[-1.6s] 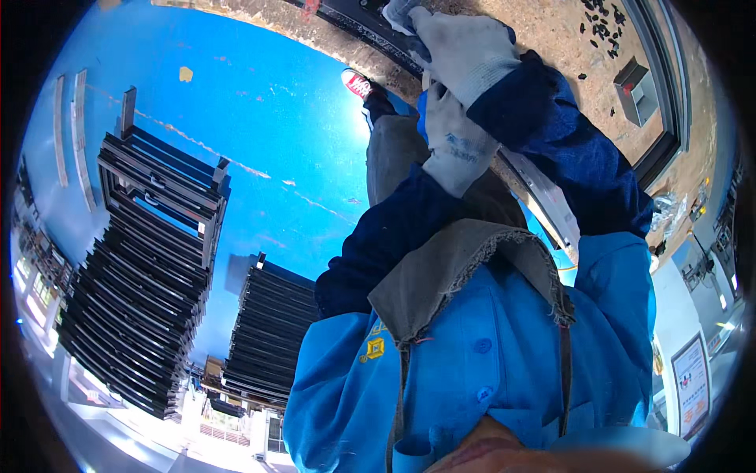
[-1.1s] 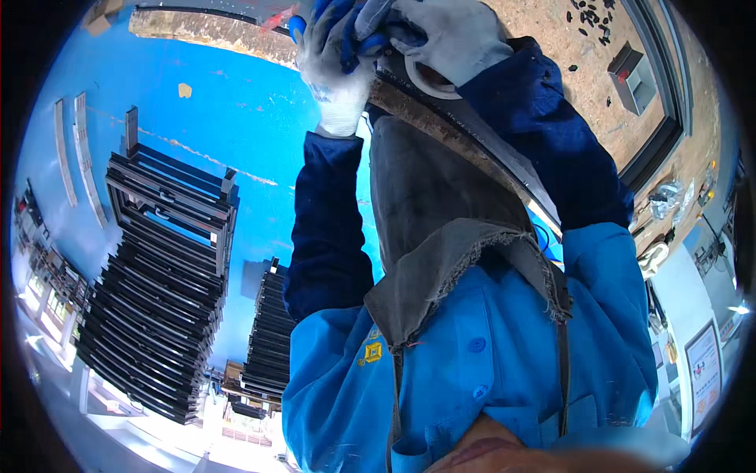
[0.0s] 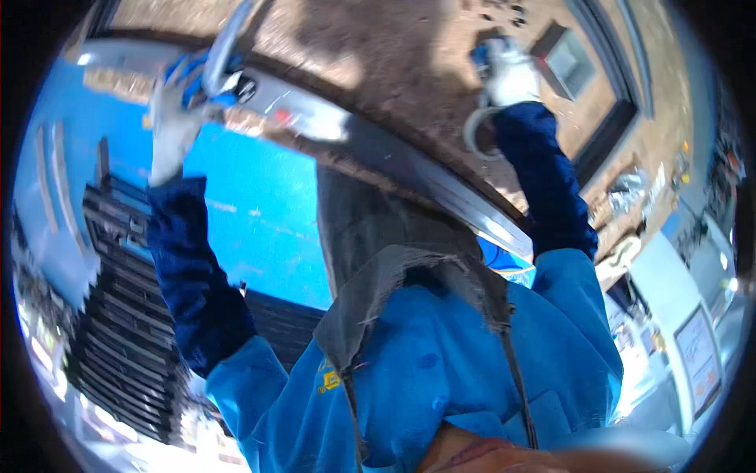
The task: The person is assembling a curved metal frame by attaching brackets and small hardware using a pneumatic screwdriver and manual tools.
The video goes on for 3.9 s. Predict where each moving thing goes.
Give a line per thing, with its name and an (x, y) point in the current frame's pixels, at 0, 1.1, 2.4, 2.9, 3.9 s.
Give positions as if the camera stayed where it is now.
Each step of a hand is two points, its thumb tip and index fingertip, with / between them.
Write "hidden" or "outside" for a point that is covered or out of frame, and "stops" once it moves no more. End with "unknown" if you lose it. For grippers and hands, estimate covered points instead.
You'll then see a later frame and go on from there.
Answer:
plastic-wrapped gray lever handle: (227, 47) (232, 80) stops
left hand: (212, 104)/(196, 64) (218, 133)/(177, 126) (266, 134)/(261, 106) (267, 112)/(251, 95) (258, 100)/(251, 96)
right hand: (480, 57)/(485, 44) (536, 26)/(517, 11) (310, 96)/(296, 69) (285, 75)/(257, 56) (262, 92)/(242, 63)

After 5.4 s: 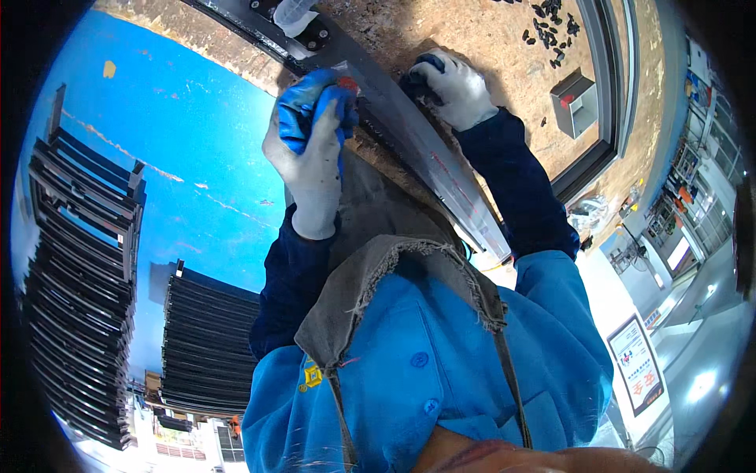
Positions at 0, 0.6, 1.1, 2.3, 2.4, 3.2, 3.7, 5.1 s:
small black plastic cap: (409, 83) (427, 92) (383, 81) hidden hidden hidden hidden hidden
left hand: (333, 100)/(328, 80) (395, 114)/(396, 86) (348, 99)/(355, 75) (297, 65)/(293, 54) (300, 64)/(294, 53) (299, 62)/(297, 50) (300, 57)/(313, 52) outside
right hand: (429, 94)/(415, 69) (444, 105)/(451, 71) (398, 86)/(387, 52) (345, 24)/(307, 4) (343, 25)/(307, 5) (335, 33)/outside (522, 45)/(524, 39) unknown

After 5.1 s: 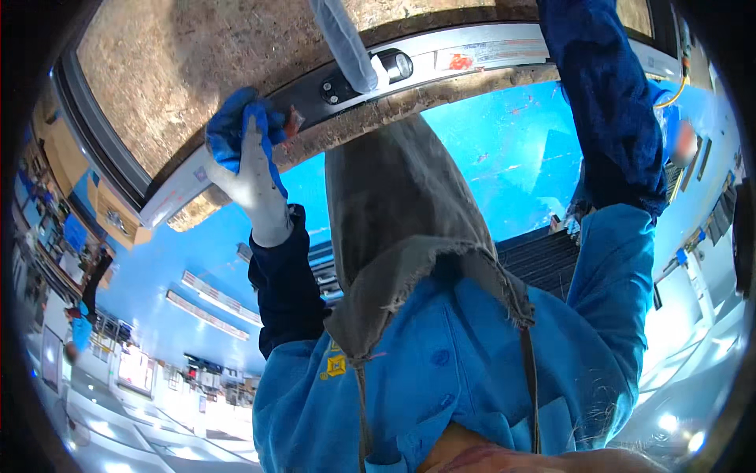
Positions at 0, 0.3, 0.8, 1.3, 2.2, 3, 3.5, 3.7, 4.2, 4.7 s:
plastic-wrapped gray lever handle: (341, 41) (341, 41) (323, 16) (355, 31) (355, 31) (355, 31) (355, 31) (355, 31) hidden hidden
small black plastic cap: hidden hidden hidden outside (337, 222) (315, 112) (330, 101) stops
left hand: (249, 104)/(248, 87) (309, 42)/outside (394, 76)/(405, 50) unknown

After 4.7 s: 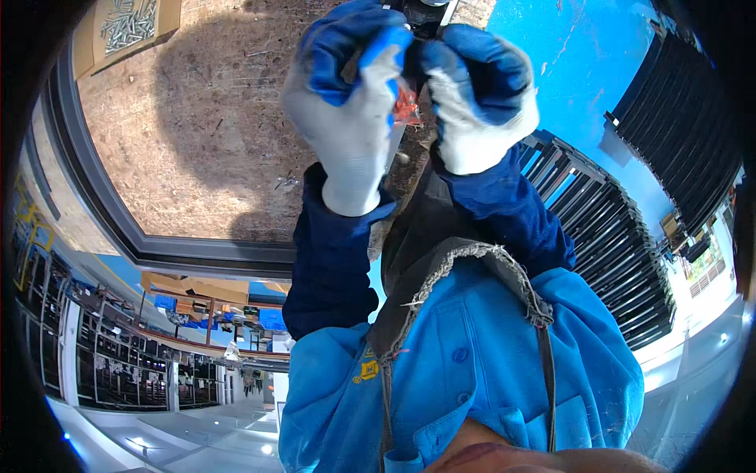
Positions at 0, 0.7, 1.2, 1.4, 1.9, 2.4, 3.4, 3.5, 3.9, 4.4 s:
dark metal window frame: (396, 140) (396, 140) (396, 140) (396, 140) (396, 140) (396, 140) (396, 140) (396, 140) (374, 164) outside
plastic-wrapped gray lever handle: hidden hidden hidden hidden (367, 1) outside (430, 51) stops
left hand: (376, 38)/(364, 18) (384, 44)/(381, 17) (390, 25)/(379, 5) (389, 33)/(345, 7) (368, 32)/outside (288, 9)/outside (381, 2)/(392, 8) outside/(394, 3) (382, 12)/(386, 12) unknown
right hand: (432, 58)/(462, 36) (435, 30)/(457, 8) (426, 30)/(448, 8) (437, 27)/(444, 13) outside outside outside outside unknown

